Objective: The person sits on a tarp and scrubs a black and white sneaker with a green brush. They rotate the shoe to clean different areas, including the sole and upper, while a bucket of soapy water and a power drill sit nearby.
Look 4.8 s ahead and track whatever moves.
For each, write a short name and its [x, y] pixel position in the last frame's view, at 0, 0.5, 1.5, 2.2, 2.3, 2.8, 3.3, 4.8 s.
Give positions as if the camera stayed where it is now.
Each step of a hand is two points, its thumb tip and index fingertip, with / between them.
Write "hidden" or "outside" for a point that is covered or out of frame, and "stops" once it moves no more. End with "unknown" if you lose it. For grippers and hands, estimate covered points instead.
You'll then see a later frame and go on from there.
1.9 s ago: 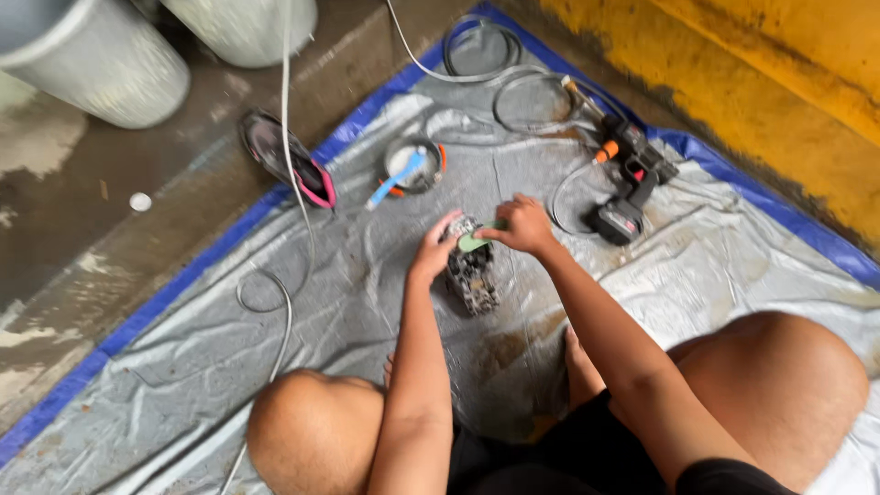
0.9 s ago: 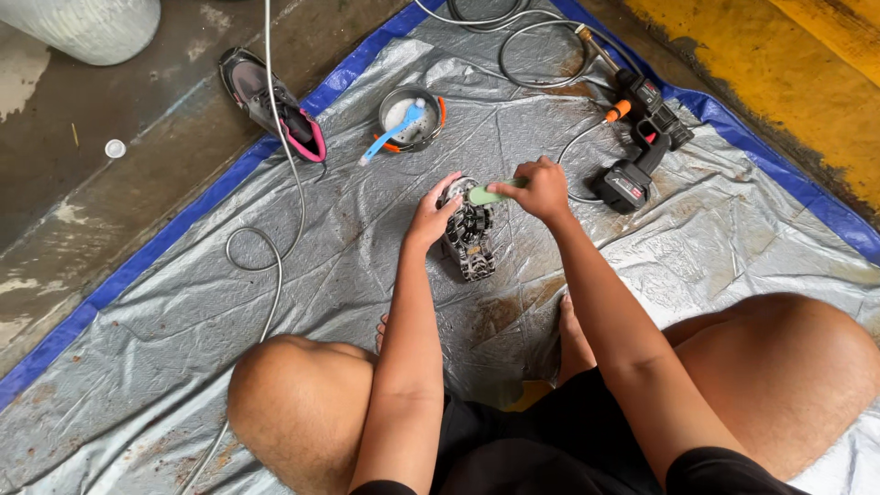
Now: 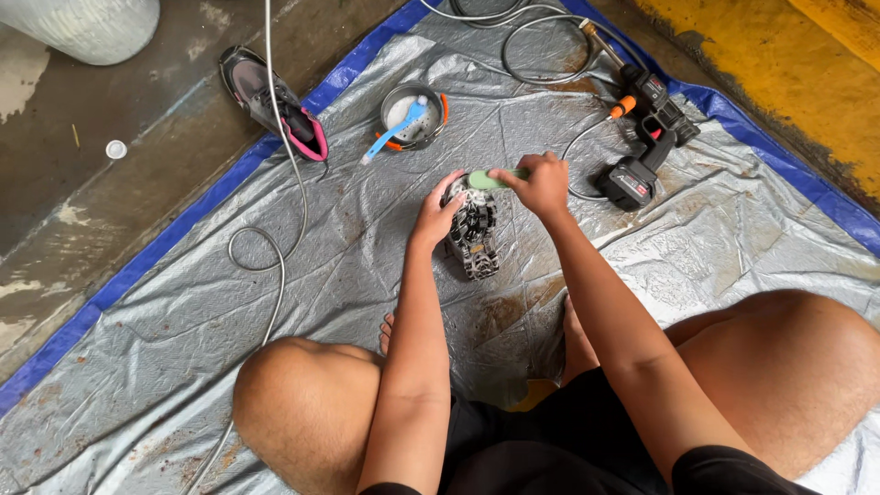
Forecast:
black and white soapy sneaker: [473, 230] [472, 227] [480, 228] [497, 232] [497, 235] [502, 231] [490, 222] [460, 228]
green scrub brush: [491, 179] [480, 190] [470, 197] [500, 174] [497, 190] [497, 179] [487, 200] [483, 203]
left hand: [462, 195]/[463, 168] [467, 213]/[457, 165] [486, 220]/[471, 194] [515, 211]/[498, 195] [516, 213]/[501, 203] [519, 210]/[480, 185] [501, 206]/[477, 183] [450, 198]/[433, 189]
right hand: [491, 176]/[517, 176] [479, 186]/[505, 186] [465, 193]/[493, 187] [495, 171]/[530, 156] [499, 188]/[529, 171] [493, 172]/[526, 162] [496, 203]/[511, 189] [483, 203]/[481, 223]

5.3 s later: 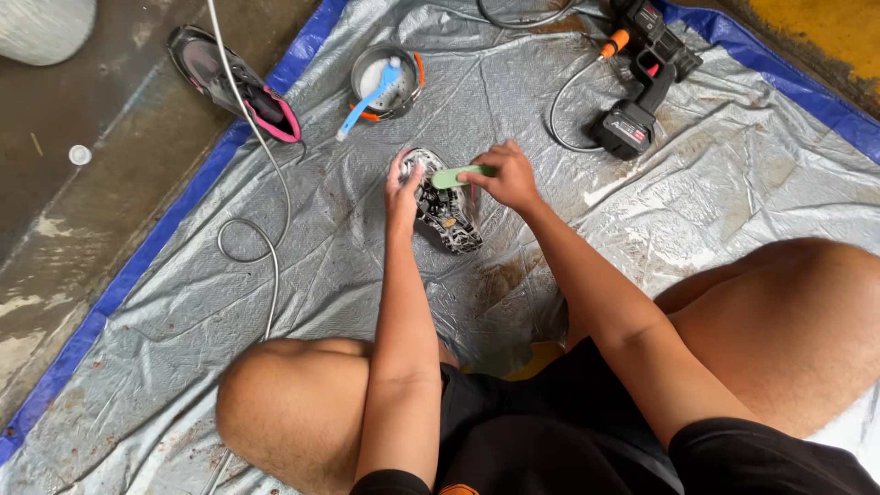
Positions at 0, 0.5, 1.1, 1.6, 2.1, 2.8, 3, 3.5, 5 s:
black and white soapy sneaker: [441, 201] [443, 202] [456, 203] [452, 203] [453, 201] [458, 206] [459, 213] [457, 209] [449, 202]
green scrub brush: [457, 176] [480, 166] [473, 173] [484, 168] [490, 164] [461, 181] [441, 210] [443, 220] [478, 192]
left hand: [420, 167]/[408, 149] [422, 166]/[409, 148] [446, 169]/[433, 149] [437, 169]/[426, 148] [441, 168]/[431, 146] [448, 172]/[434, 152] [450, 169]/[437, 154] [451, 167]/[436, 153] [435, 163]/[423, 151]
right hand: [460, 178]/[471, 169] [481, 167]/[502, 157] [477, 172]/[498, 161] [492, 167]/[512, 162] [496, 158]/[516, 160] [464, 182]/[490, 169] [441, 210]/[463, 196] [444, 221]/[462, 202] [480, 194]/[502, 181]

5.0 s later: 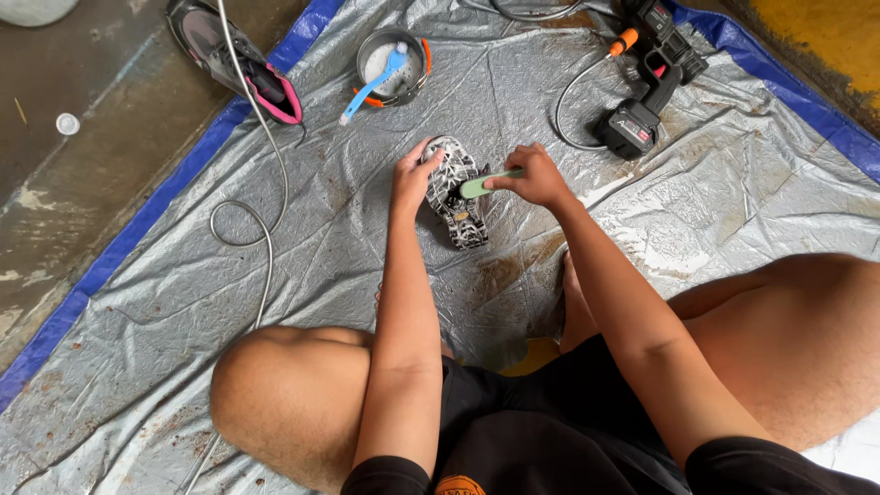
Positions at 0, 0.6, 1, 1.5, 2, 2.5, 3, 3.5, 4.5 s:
green scrub brush: [483, 184] [482, 180] [514, 169] [489, 184] [466, 187] [452, 225] [454, 210] [478, 222] [472, 190]
left hand: [443, 152]/[431, 139] [446, 152]/[434, 138] [437, 154]/[428, 140] [442, 153]/[431, 139] [452, 153]/[441, 136] [466, 153]/[457, 133] [453, 154]/[445, 137] [451, 154]/[443, 137] [462, 153]/[451, 136]
right hand: [485, 186]/[507, 174] [485, 180]/[507, 176] [520, 165]/[541, 159] [507, 187]/[502, 179] [476, 190]/[482, 189] [461, 224]/[464, 218] [465, 208]/[472, 200] [490, 220]/[494, 217] [485, 193]/[493, 193]

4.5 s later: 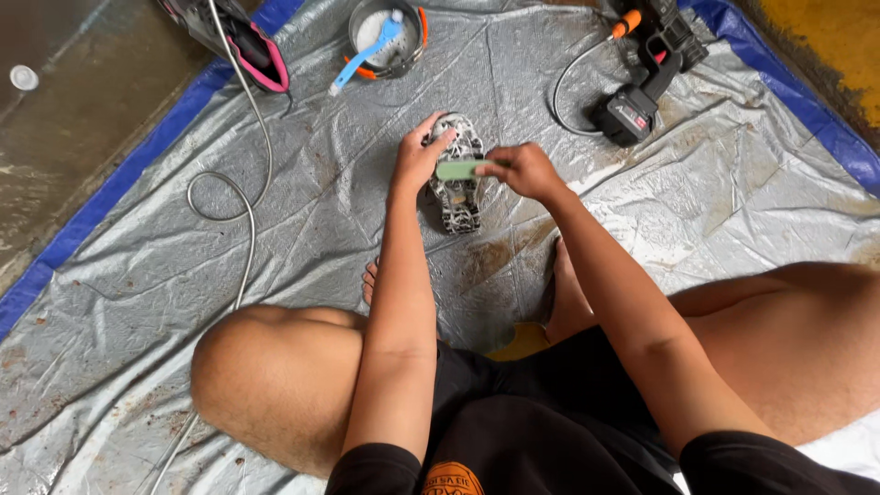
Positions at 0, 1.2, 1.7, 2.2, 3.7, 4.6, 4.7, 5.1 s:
black and white soapy sneaker: [457, 176] [455, 175] [452, 174] [454, 174] [454, 172] [456, 179] [455, 175] [449, 152]
green scrub brush: [462, 169] [475, 187] [471, 185] [479, 184] [471, 136] [469, 135] [468, 129] [451, 130]
left hand: [454, 129]/[442, 112] [446, 133]/[437, 114] [442, 130]/[432, 113] [444, 130]/[431, 116] [435, 135]/[437, 119] [461, 165]/[440, 119] [462, 156]/[440, 113] [453, 136]/[436, 88]
right hand: [475, 173]/[483, 173] [494, 183]/[494, 187] [488, 184]/[494, 185] [496, 184]/[501, 187] [470, 138]/[496, 134] [471, 127]/[501, 132] [470, 118]/[497, 124] [450, 127]/[482, 121]

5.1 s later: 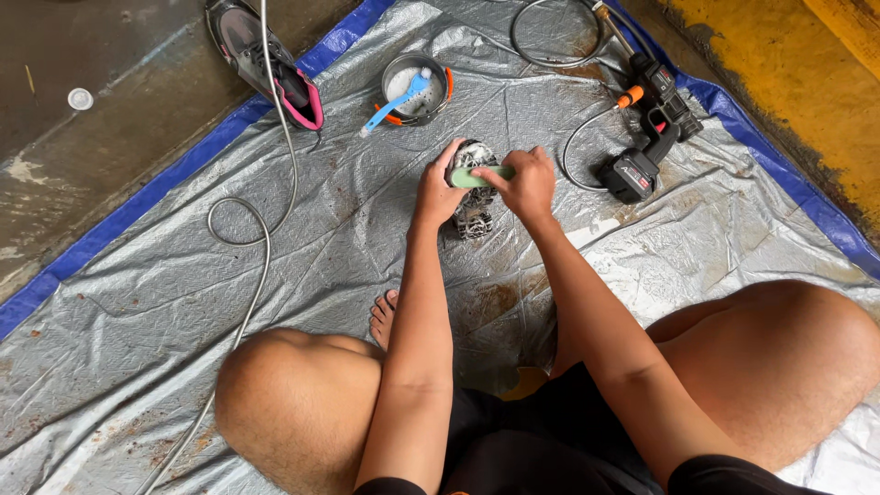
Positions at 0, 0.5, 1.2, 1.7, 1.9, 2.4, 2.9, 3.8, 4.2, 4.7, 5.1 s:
black and white soapy sneaker: [473, 195] [475, 194] [478, 192] [485, 193] [485, 193] [486, 199] [483, 192] [491, 198] [493, 195] [490, 195] [487, 200]
green scrub brush: [474, 176] [475, 174] [490, 157] [475, 170] [510, 146] [481, 157] [527, 189] [500, 145] [503, 142] [523, 144] [487, 156]
left hand: [478, 181]/[465, 138] [482, 181]/[467, 139] [487, 183]/[473, 138] [498, 184]/[484, 139] [495, 190]/[481, 143] [497, 199]/[485, 162] [493, 188]/[486, 144] [506, 186]/[468, 141] [504, 188]/[459, 139] [499, 183]/[484, 144] [497, 192]/[483, 162]
right hand: [474, 173]/[503, 170] [475, 172]/[503, 164] [490, 152]/[520, 150] [477, 164]/[505, 159] [512, 137]/[537, 157] [478, 145]/[508, 161] [527, 175]/[529, 208] [493, 135]/[536, 119] [492, 130]/[541, 118] [523, 137]/[543, 161] [485, 146]/[519, 159]

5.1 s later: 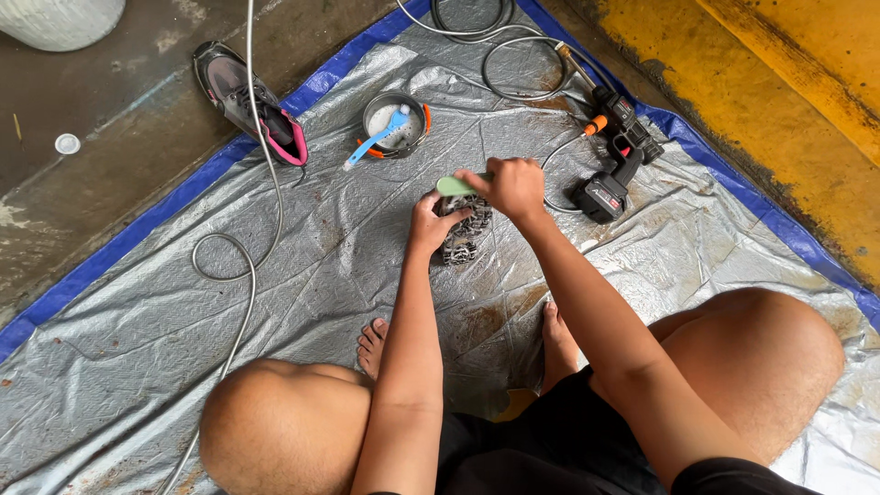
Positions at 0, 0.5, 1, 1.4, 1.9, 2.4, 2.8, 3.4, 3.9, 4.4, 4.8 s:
black and white soapy sneaker: [463, 226] [457, 217] [455, 220] [449, 217] [447, 221] [434, 205] [442, 209] [439, 207] [445, 211] [449, 206] [450, 205]
green scrub brush: [461, 184] [478, 171] [476, 176] [460, 175] [455, 192] [445, 182] [442, 173] [446, 163] [431, 178] [429, 203] [440, 204]
left hand: [472, 218]/[458, 190] [464, 207]/[449, 168] [463, 209]/[448, 166] [446, 181]/[446, 169] [438, 180]/[440, 167] [414, 169]/[409, 165] [424, 178]/[422, 169] [427, 175]/[423, 172] [420, 174]/[419, 176] [417, 179]/[416, 178] [422, 175]/[417, 170]
right hand: [458, 175]/[491, 186] [478, 164]/[494, 192] [476, 171]/[489, 198] [468, 169]/[468, 198] [457, 196]/[472, 212] [454, 196]/[455, 172] [441, 190]/[441, 174] [446, 172]/[451, 163] [431, 197]/[434, 181] [432, 222]/[435, 203] [438, 221]/[443, 204]

